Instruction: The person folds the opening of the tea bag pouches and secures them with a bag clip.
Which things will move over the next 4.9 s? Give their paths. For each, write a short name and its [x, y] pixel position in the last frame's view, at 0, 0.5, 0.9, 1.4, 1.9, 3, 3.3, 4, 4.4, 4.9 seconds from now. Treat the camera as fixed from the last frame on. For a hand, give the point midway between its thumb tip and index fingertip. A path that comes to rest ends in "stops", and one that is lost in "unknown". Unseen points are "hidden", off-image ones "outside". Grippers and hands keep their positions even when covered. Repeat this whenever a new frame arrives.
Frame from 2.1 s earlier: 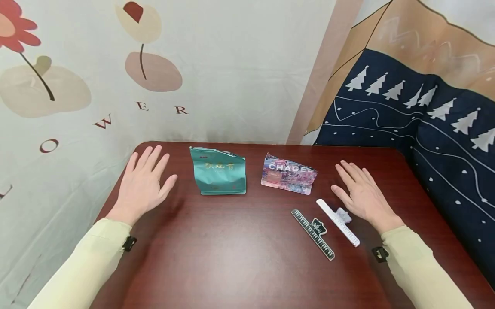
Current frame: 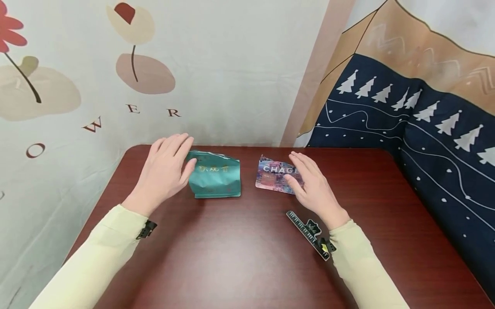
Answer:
left hand: [185, 149] [197, 148] [203, 149] [206, 152] [211, 156] [212, 157] [213, 158] [214, 159] [214, 163] [213, 164]
right hand: [281, 166] [268, 168] [256, 168] [244, 169] [234, 168] [228, 165] [229, 165] [231, 164] [231, 166] [229, 168]

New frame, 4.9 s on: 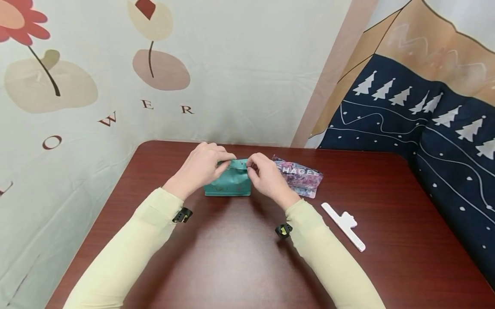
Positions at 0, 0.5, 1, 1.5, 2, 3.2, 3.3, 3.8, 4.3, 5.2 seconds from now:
right hand: [241, 167] [237, 165] [236, 164] [237, 163] [237, 164] [239, 166] [239, 166] [243, 165] [251, 170] [273, 181]

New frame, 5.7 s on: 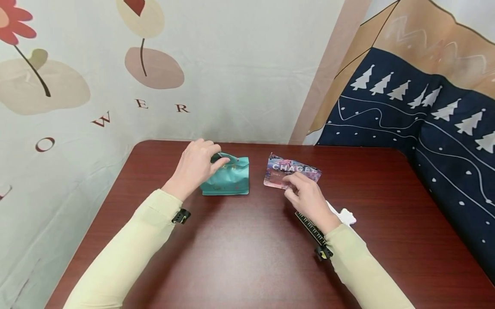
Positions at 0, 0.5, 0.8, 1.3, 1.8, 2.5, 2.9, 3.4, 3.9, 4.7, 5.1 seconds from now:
black piano-key bag clip: [314, 232] [314, 232] [314, 232] [314, 232] [314, 232] [321, 234] [320, 233] [319, 231] [320, 231] [315, 219] [313, 212]
right hand: [279, 186] [292, 192] [298, 196] [306, 204] [310, 213] [314, 220] [316, 222] [318, 224] [316, 223] [308, 213] [304, 206]

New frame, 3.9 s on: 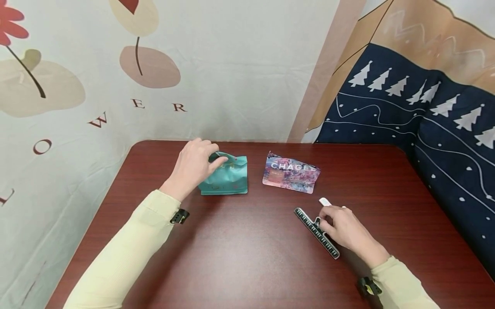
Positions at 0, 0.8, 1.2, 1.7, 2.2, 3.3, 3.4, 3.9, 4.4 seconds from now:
black piano-key bag clip: [317, 233] [311, 219] [306, 211] [299, 201] [287, 188] [267, 171] [266, 171] [265, 168] [265, 168]
right hand: [315, 221] [307, 212] [303, 205] [296, 196] [286, 185] [264, 171] [263, 170] stops

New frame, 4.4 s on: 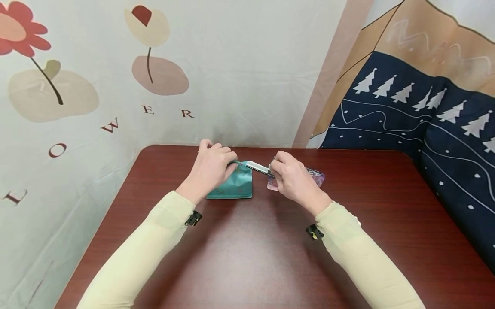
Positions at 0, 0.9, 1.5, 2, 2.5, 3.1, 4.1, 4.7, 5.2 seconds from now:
black piano-key bag clip: [269, 172] [262, 172] [261, 171] [259, 171] [258, 170] [258, 171] [252, 168] [248, 166] [248, 166]
left hand: [227, 163] [229, 162] [222, 157] [222, 157] [219, 157] [218, 157] stops
right hand: [265, 172] [258, 171] [258, 170] [257, 169] [255, 170] [253, 170] [248, 168] [245, 165] [244, 166]

